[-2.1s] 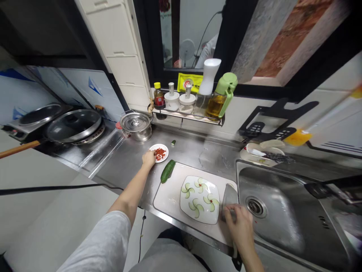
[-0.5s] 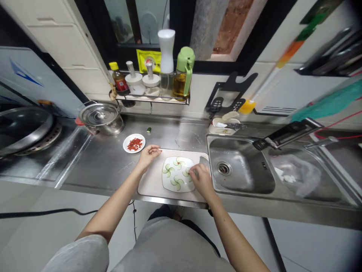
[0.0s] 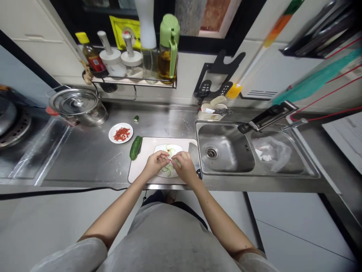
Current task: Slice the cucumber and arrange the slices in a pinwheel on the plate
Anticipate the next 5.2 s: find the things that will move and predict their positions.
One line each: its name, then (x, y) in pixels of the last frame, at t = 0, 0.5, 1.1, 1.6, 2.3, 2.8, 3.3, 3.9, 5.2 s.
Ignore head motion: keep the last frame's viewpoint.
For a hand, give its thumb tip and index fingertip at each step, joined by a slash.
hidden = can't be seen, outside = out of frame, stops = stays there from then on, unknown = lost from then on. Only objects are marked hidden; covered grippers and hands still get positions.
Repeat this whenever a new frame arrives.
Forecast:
small red chili piece: (170, 159) (170, 161) (169, 168) hidden hidden hidden hidden (169, 168) (169, 168)
left hand: (170, 160)/(169, 156) (171, 162)/(170, 158) (162, 167)/(163, 165) (164, 167)/(165, 165) (165, 168)/(166, 166) (166, 168)/(166, 167) (166, 168)/(166, 166) (165, 167)/(165, 166) (139, 145)/(140, 144)
right hand: (173, 160)/(171, 159) (173, 162)/(171, 163) (172, 168)/(172, 170) (169, 167)/(170, 170) (169, 168)/(170, 170) (171, 166)/(172, 167) (169, 166)/(171, 168) (173, 164)/(174, 166) (179, 163)/(181, 168)

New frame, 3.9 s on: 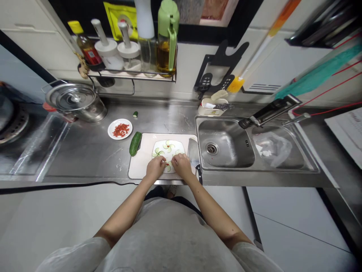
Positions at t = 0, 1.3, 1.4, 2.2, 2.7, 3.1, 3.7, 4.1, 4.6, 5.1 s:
small red chili piece: hidden hidden hidden hidden hidden (122, 125) (164, 152) (166, 159) (164, 160) (166, 156)
left hand: (165, 163)/(165, 162) (138, 141)/(139, 140) (131, 136)/(132, 135) (125, 127)/(127, 126) (124, 127)/(125, 128) (124, 124)/(124, 127) (165, 152)/(164, 155) (166, 158)/(164, 160) (165, 160)/(163, 161) (153, 155)/(152, 155)
right hand: (173, 160)/(173, 161) (179, 159)/(181, 163) (179, 158)/(181, 162) (177, 154)/(179, 157) (178, 154)/(179, 157) (177, 154)/(178, 158) (169, 155)/(167, 153) (169, 158)/(167, 159) (168, 160)/(166, 162) (169, 156)/(167, 158)

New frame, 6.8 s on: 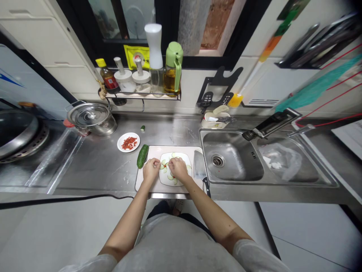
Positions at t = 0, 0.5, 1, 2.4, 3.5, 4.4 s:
white square plate with cucumber pinwheels: (175, 168) (175, 168) (175, 168) (175, 168) (178, 172) (180, 176)
small red chili piece: (175, 176) (175, 176) (175, 176) (175, 176) (176, 181) (180, 188)
small red chili piece: (165, 165) (164, 165) (164, 165) (165, 166) (166, 169) (168, 172)
left hand: (159, 164)/(159, 163) (159, 163)/(160, 162) (164, 165)/(162, 164) (155, 180)/(152, 179) (163, 185)/(161, 176) (166, 192)/(161, 183)
right hand: (170, 163)/(170, 165) (166, 163)/(167, 165) (165, 163)/(167, 164) (208, 181)/(206, 181) (193, 185)/(197, 181) (199, 191)/(203, 189)

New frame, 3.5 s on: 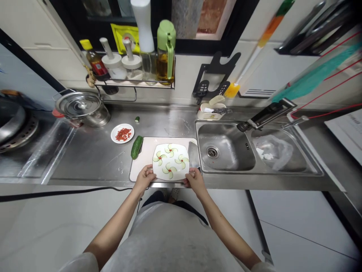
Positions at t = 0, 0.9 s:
right hand: (186, 174)/(190, 171) (190, 179)/(195, 177)

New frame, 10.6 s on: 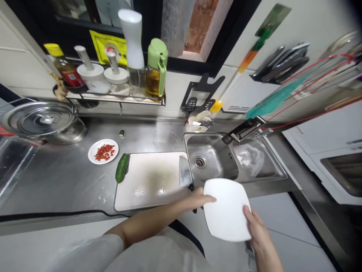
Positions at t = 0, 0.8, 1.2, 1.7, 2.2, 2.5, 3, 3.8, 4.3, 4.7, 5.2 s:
empty white square plate: (227, 209) (170, 142) (166, 139) stops
green cucumber: (122, 168) (122, 168) (122, 168) (122, 168) (122, 168) (122, 168) (122, 168) (122, 168) (124, 163) (129, 166) (152, 179)
left hand: (211, 195)/(211, 189) (160, 147)/(158, 145) (155, 144)/(153, 141) (154, 144)/(151, 140) (149, 135)/(148, 136) (158, 151)/(159, 155) (152, 178)/(149, 185) (104, 178)/(103, 177) (130, 164)/(119, 157) (133, 171)/(127, 161) (153, 185)/(153, 171)
right hand: (235, 197)/(234, 197) (180, 141)/(180, 143) (176, 139)/(177, 142) (175, 141)/(176, 143) (175, 141)/(177, 143) (177, 139)/(179, 140) (205, 166)/(204, 169) (191, 185)/(195, 186) (187, 186)/(193, 187) (188, 188)/(194, 188) (185, 186)/(185, 184)

